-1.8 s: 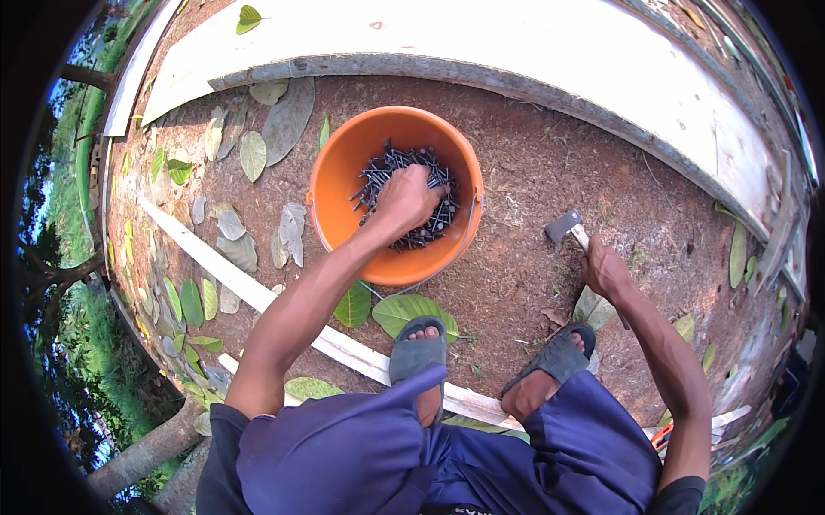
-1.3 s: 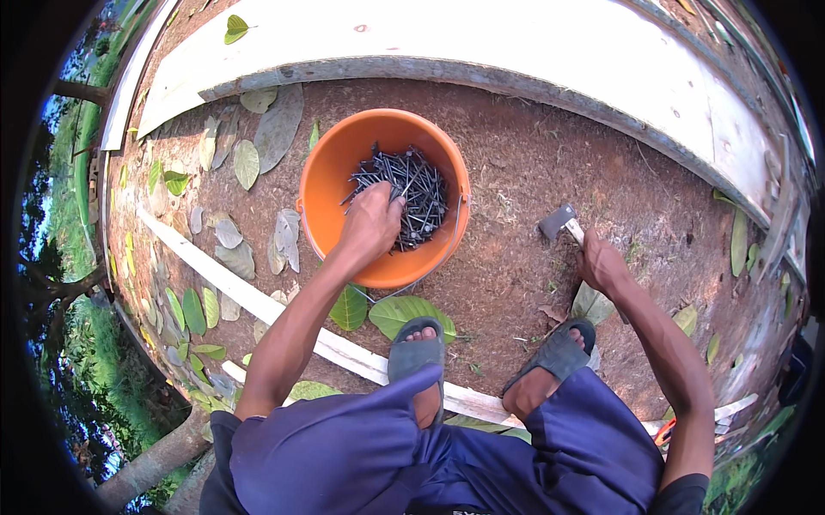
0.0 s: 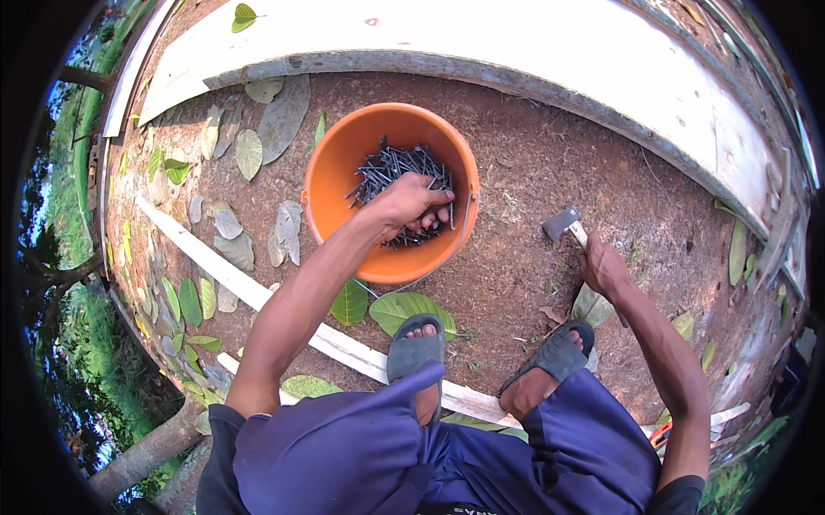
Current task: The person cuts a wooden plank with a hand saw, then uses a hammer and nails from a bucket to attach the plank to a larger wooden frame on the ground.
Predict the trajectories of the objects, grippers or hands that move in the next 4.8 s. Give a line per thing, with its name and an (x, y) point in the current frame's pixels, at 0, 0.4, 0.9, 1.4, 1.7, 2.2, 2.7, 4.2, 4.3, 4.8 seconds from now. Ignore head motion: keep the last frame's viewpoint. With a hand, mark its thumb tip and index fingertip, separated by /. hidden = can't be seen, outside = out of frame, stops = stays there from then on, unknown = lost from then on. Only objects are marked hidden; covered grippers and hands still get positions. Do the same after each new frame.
handful of nails: (440, 206) (440, 202) (434, 187) (413, 197) (399, 192) (435, 201) (428, 178) hidden hidden hidden
left hand: (451, 196)/(449, 203) (453, 203)/(435, 211) (444, 183)/(441, 196) (425, 162)/(430, 169) (414, 164)/(416, 158) (437, 216)/(432, 199) (436, 184)/(431, 180) (417, 237)/(418, 223) (419, 237)/(418, 225) (432, 233)/(434, 226)

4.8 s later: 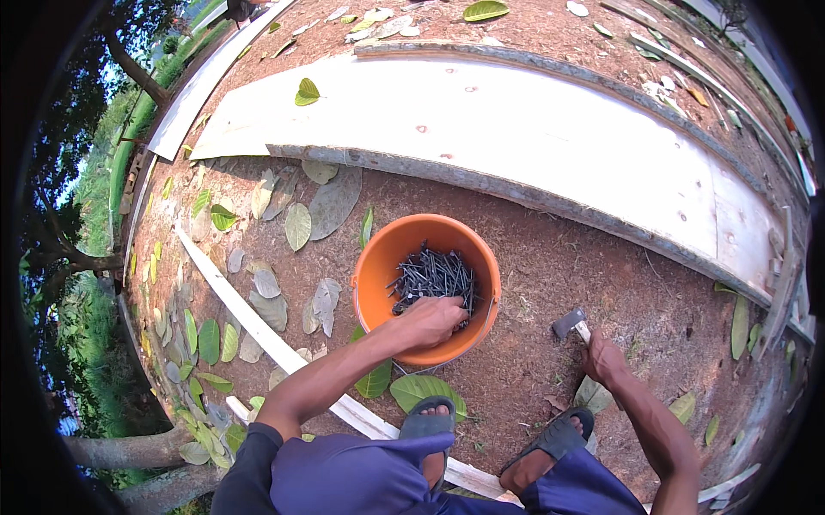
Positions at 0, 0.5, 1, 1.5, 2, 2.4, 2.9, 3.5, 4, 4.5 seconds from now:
handful of nails: hidden (448, 288) (428, 298) (417, 273) (426, 293) (433, 308) (419, 287) (427, 274) (424, 283) (420, 293)
left hand: (455, 326)/(457, 321) (465, 297)/(456, 290) (442, 266)/(449, 279) (436, 285)/(429, 284) (440, 325)/(436, 316) (436, 309)/(426, 307) (433, 295)/(425, 288) (436, 285)/(431, 275) (438, 287)/(443, 279) (432, 285)/(439, 273)

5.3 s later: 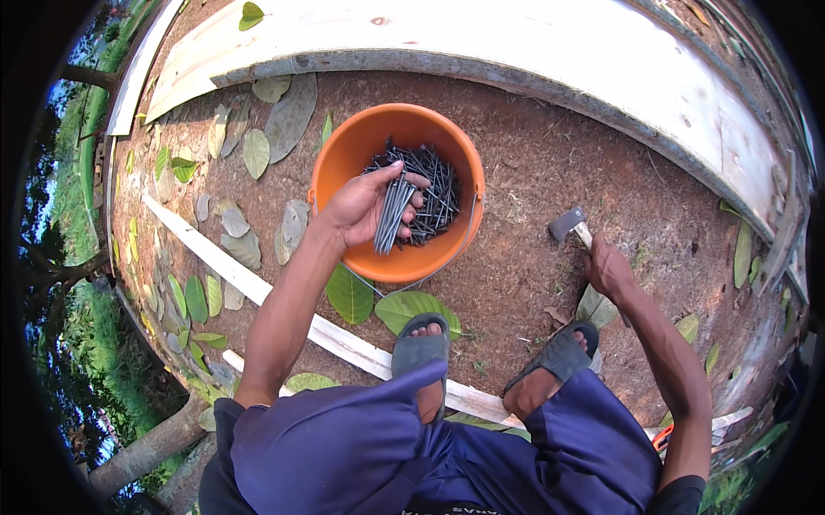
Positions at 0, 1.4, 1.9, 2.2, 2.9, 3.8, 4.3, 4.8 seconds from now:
hatchet-style hammer with wooden handle: (586, 238) (591, 251) (701, 294) stops
handful of nails: (393, 210) (391, 221) (443, 275) (465, 298) (365, 91) hidden hidden hidden
long plywood panel with wooden side rails: (557, 36) (557, 36) (557, 36) (557, 36) (557, 36) (701, 92) stops
left hand: (400, 165)/(425, 181) (402, 165)/(411, 176) (456, 202)/(475, 204) (480, 225)/(495, 226) (393, 77)/(396, 81) (429, 70)/(412, 57) (433, 71)/(415, 60) (409, 75)/(399, 59)
right hand: (588, 256)/(597, 248) (569, 246)/(571, 242) (448, 340)/(456, 230) (460, 336)/(463, 220) (675, 152)/(701, 133) (656, 150)/(687, 148) (660, 156)/(684, 156) (656, 161)/(679, 167)

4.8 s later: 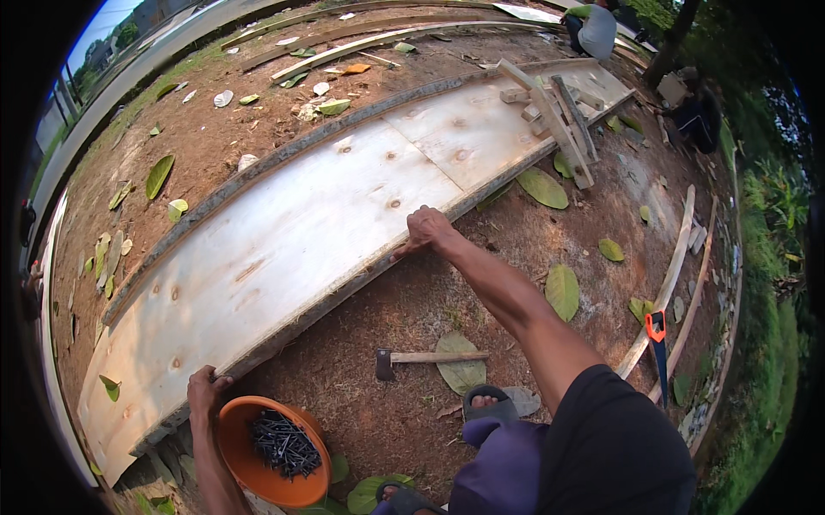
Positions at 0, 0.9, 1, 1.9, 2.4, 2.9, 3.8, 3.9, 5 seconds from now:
long plywood panel with wooden side rails: (361, 196) (292, 230) (294, 232) (286, 261) (247, 266) (213, 277) (317, 242) (319, 240) (257, 281)
left hand: (228, 383)/(215, 375) (182, 471)/(163, 451) (189, 465)/(171, 445) (189, 457)/(181, 450) (158, 485)/(138, 472) unknown
right hand: (396, 261)/(419, 232) (510, 228)/(508, 195) (524, 219)/(522, 188) (535, 208)/(526, 190) (518, 235)/(513, 216) (464, 299)/(472, 267) (572, 196)/(577, 182) (572, 213)/(575, 191) (513, 259)/(501, 237)

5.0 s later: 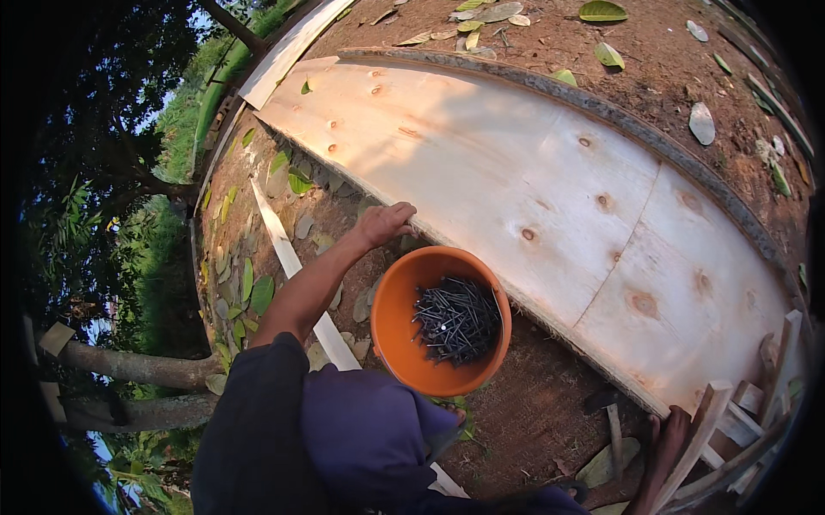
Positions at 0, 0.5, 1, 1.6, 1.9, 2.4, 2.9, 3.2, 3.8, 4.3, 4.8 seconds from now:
hatchet-style hammer with wooden handle: (614, 427) (614, 427) (614, 427) (614, 427) (614, 427) (614, 427) (614, 427) (606, 411) (578, 437) (612, 461) (663, 449)
handful of nails: hidden hidden hidden (365, 296) (394, 390) (408, 404) (422, 421) (439, 417) (459, 396) (528, 390) (555, 472)
long plywood panel with wooden side rails: (586, 219) (536, 191) (573, 184) (581, 192) stops
short pale wooden plank: (692, 444) (692, 444) (692, 444) (631, 394) (631, 397) (623, 436) (717, 434) (672, 435) (672, 435) (683, 448) (717, 457)
left hand: (412, 227)/(411, 207) (347, 183)/(344, 167) (350, 169)/(347, 158) (404, 245)/(409, 259) (423, 347)/(435, 359) (436, 388)/(451, 406) (447, 393)/(440, 422) (476, 393)/(475, 409) (488, 398)/(493, 406) (558, 412)/(553, 407) (584, 481)/(570, 471)
right hand: (652, 422)/(671, 408) (570, 365)/(592, 354) (580, 407)/(597, 399) (583, 468)/(617, 472) (584, 459)/(617, 461) (562, 470)/(589, 477) (669, 447)/(692, 453) (601, 434)/(618, 423) (568, 455)/(581, 455) (599, 466)/(620, 473) (653, 461)/(645, 457)

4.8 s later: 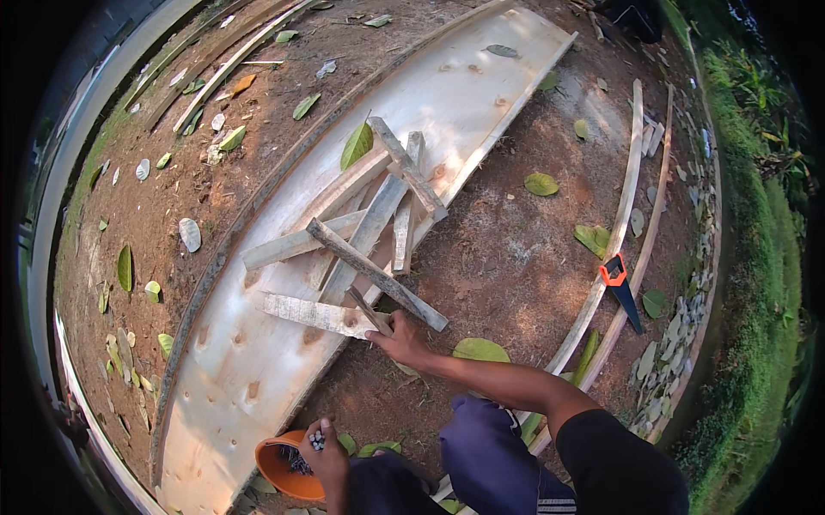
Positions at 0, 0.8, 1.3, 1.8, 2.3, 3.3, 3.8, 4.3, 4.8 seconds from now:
hatchet-style hammer with wooden handle: (371, 314) (803, 245) hidden (756, 59) outside (645, 19) (588, 28) (584, 36) (575, 41)
handful of nails: (316, 440) (727, 273) hidden hidden hidden hidden hidden hidden hidden
short pale wooden plank: (322, 315) hidden hidden hidden hidden outside outside outside (547, 7)
left hand: (326, 422)/(333, 423) (663, 110)/(674, 144) outside outside outside outside (549, 8)/(547, 10) (545, 14)/(542, 18) (539, 15)/(535, 16)
right hand: (366, 334)/(387, 320) (810, 231)/(798, 239) unknown

